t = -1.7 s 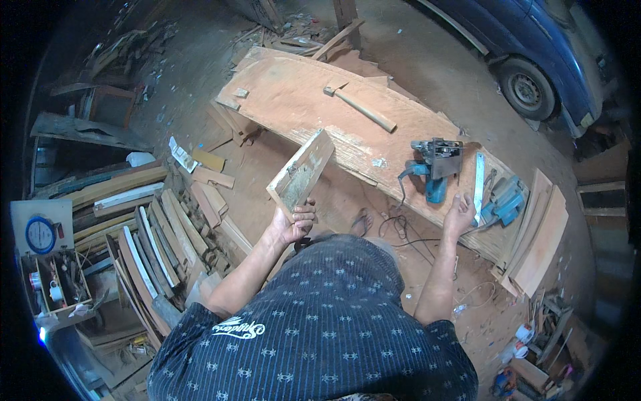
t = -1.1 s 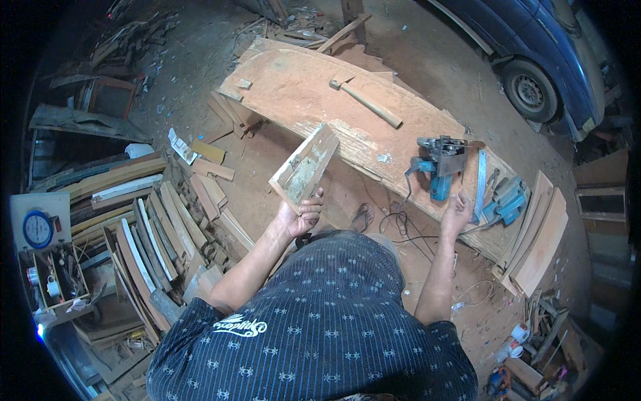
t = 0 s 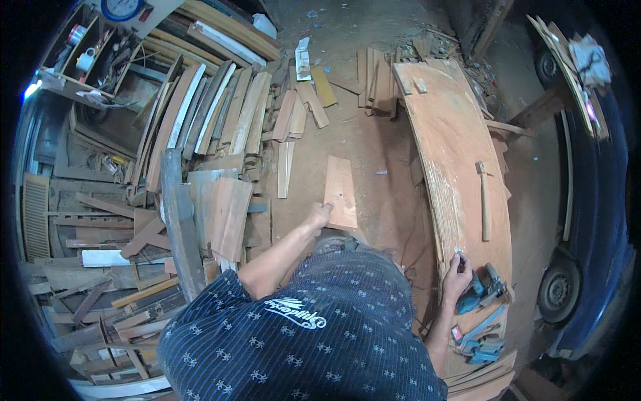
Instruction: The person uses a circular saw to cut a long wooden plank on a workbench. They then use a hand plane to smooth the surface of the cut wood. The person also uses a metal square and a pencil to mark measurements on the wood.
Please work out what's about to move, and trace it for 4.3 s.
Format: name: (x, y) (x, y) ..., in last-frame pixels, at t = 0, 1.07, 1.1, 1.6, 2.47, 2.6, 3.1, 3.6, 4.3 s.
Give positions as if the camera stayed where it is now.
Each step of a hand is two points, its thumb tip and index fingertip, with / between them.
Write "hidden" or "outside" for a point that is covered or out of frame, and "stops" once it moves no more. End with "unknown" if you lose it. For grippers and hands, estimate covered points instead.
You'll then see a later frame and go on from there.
short weathered tapered board: (340, 192) (289, 113) stops
wooden-handled hammer: (485, 200) (485, 200) (485, 200) (485, 200) (474, 196) (477, 207) (473, 183) (450, 253) (398, 358)
teal circular saw: (482, 289) (482, 289) (482, 289) (482, 289) (477, 288) (471, 301) (490, 336) (349, 381) (300, 393)
left hand: (332, 202)/(332, 212) (295, 211)/(295, 217) (294, 211)/(293, 217) (323, 136)/(323, 140) (482, 205)/(463, 204) (482, 214)/(462, 209) (475, 183)/(474, 187) (439, 248)/(444, 245) (393, 346)/(400, 345)
right hand: (457, 257)/(458, 256) (396, 225)/(400, 228) (397, 228)/(401, 231) (434, 267)/(436, 268) (455, 276)/(454, 278) (451, 285)/(454, 285) (485, 338)/(480, 346) (348, 381)/(345, 381) outside

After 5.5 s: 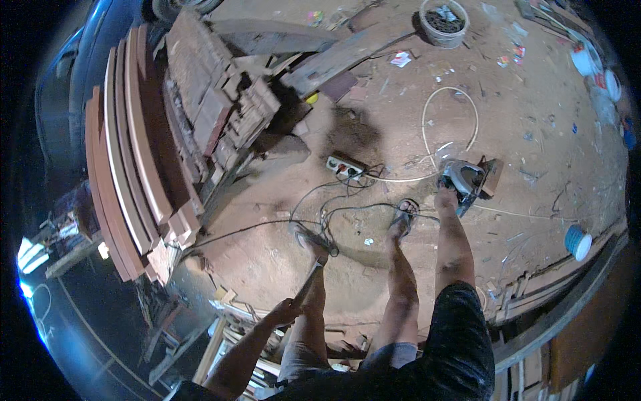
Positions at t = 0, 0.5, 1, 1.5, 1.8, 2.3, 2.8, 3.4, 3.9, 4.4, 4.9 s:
wooden-handled hammer: (303, 291) (289, 315) (237, 328) (257, 361) (266, 368) (233, 373) (270, 399) outside outside (345, 399) outside
teal circular saw: (468, 182) (450, 190) (450, 190) (450, 190) (450, 190) hidden hidden hidden hidden hidden hidden
metal try square: (146, 213) (146, 213) (146, 213) (146, 213) (143, 208) (194, 334) (256, 395) outside outside (346, 396) outside
left hand: (302, 311)/(299, 313) (305, 334)/(304, 329) (260, 336)/(264, 333) (275, 362)/(278, 363) (281, 364)/(283, 366) (233, 365)/(242, 360) (258, 384)/(262, 378) outside outside (355, 397)/(356, 400) outside/(299, 400)

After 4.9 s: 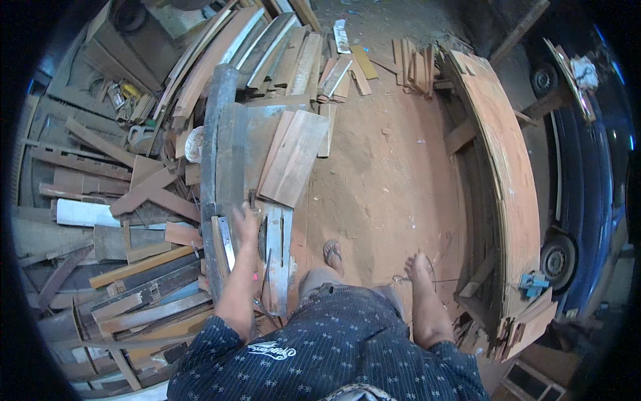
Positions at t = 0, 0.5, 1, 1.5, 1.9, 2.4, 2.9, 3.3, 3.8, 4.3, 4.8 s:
wide dark-faced wooden board: (293, 157) (293, 157) (293, 157) (293, 157) (279, 144) (265, 140) (314, 138) (344, 118) (451, 107) (477, 99) (466, 88)
left hand: (246, 204)/(234, 204) (380, 200)/(399, 209) (360, 223)/(344, 226) (306, 175)/(279, 156) (282, 163)/(271, 153) (257, 145)/(247, 148) (298, 123)/(313, 135) (328, 103)/(335, 115) (346, 121)/(343, 129) (328, 150)/(333, 163) (384, 152)/(384, 162)
right hand: (418, 249)/(410, 254) (396, 240)/(395, 221) (459, 275)/(457, 281) (448, 266)/(444, 272) (436, 230)/(435, 235) (422, 213)/(422, 215) (338, 131)/(345, 131) (359, 120)/(362, 127) (464, 128)/(468, 132) (489, 113)/(493, 116) (481, 100)/(483, 103)

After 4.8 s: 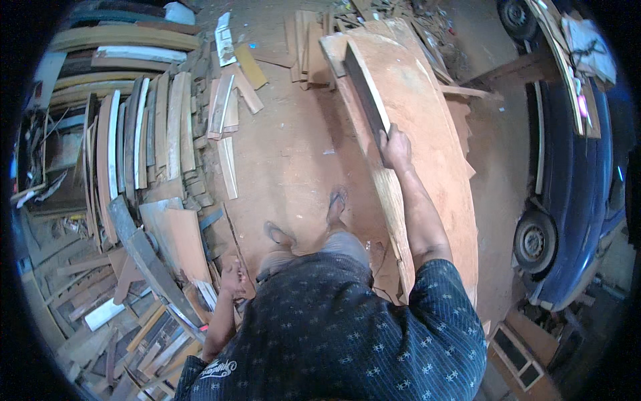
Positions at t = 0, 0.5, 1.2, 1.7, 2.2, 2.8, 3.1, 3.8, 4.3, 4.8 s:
wide dark-faced wooden board: (368, 100) (367, 119) (401, 186) (413, 192) (415, 182) stops
large black scissors: (587, 50) (587, 50) (587, 50) (587, 50) (587, 50) hidden hidden outside (379, 45) (350, 48)
left hand: (238, 261)/(242, 268) (243, 211)/(245, 210) (235, 248)/(236, 252) (255, 182)/(257, 187) (249, 122)/(252, 126) (248, 109)/(248, 117) (258, 110)/(257, 116) (378, 2)/(383, 9) (355, 66)/(357, 78) (242, 131)/(246, 137)
right hand: (382, 131)/(390, 131) (381, 152)/(389, 145) (412, 233)/(420, 229) (442, 221)/(444, 225) (560, 91)/(567, 92) (585, 53)/(591, 67) unknown

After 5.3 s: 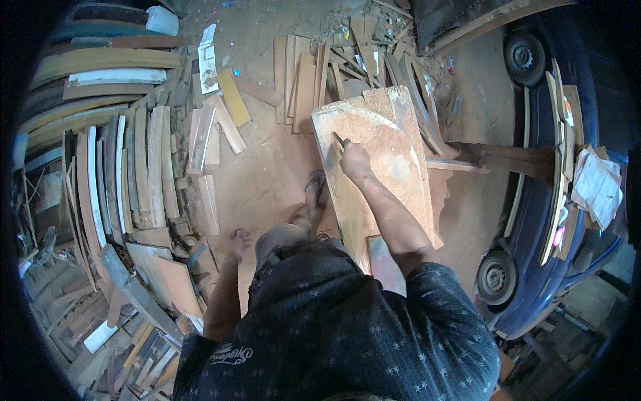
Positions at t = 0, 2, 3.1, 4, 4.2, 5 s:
wide dark-faced wooden board: (386, 265) (390, 267) (370, 238) (351, 192) (357, 209) (357, 209)
large black scissors: (343, 145) (337, 177) (270, 235) (272, 247) (340, 269) (582, 226)
left hand: (238, 228)/(243, 227) (336, 183)/(337, 165) (273, 222)/(270, 215) (276, 232)/(276, 227) (341, 242)/(347, 234) (352, 324)/(354, 310)
right hand: (347, 153)/(347, 148) (380, 260)/(405, 255) (378, 274)/(386, 264) (344, 253)/(360, 233) (333, 290)/(340, 262) (575, 232)/(583, 224)

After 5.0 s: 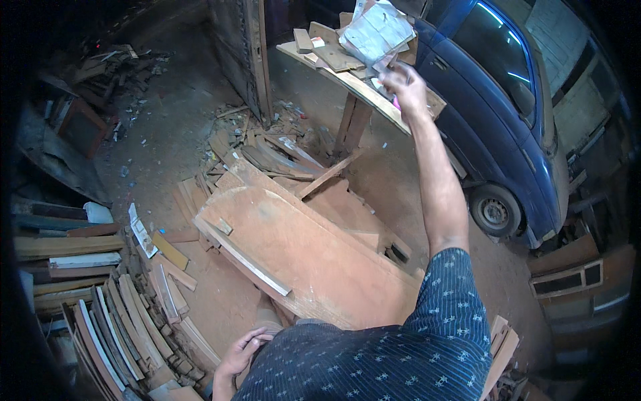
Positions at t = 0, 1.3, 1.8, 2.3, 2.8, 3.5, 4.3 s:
large black scissors: (383, 66) (378, 33) hidden hidden hidden hidden hidden
left hand: (259, 339)/(265, 330) (239, 315)/(239, 315) outside unknown
right hand: (382, 78)/(391, 65) (387, 59)/(393, 53) (385, 288)/(382, 287) (368, 359)/(370, 356) outside/(353, 400) outside (401, 394)/(401, 393)

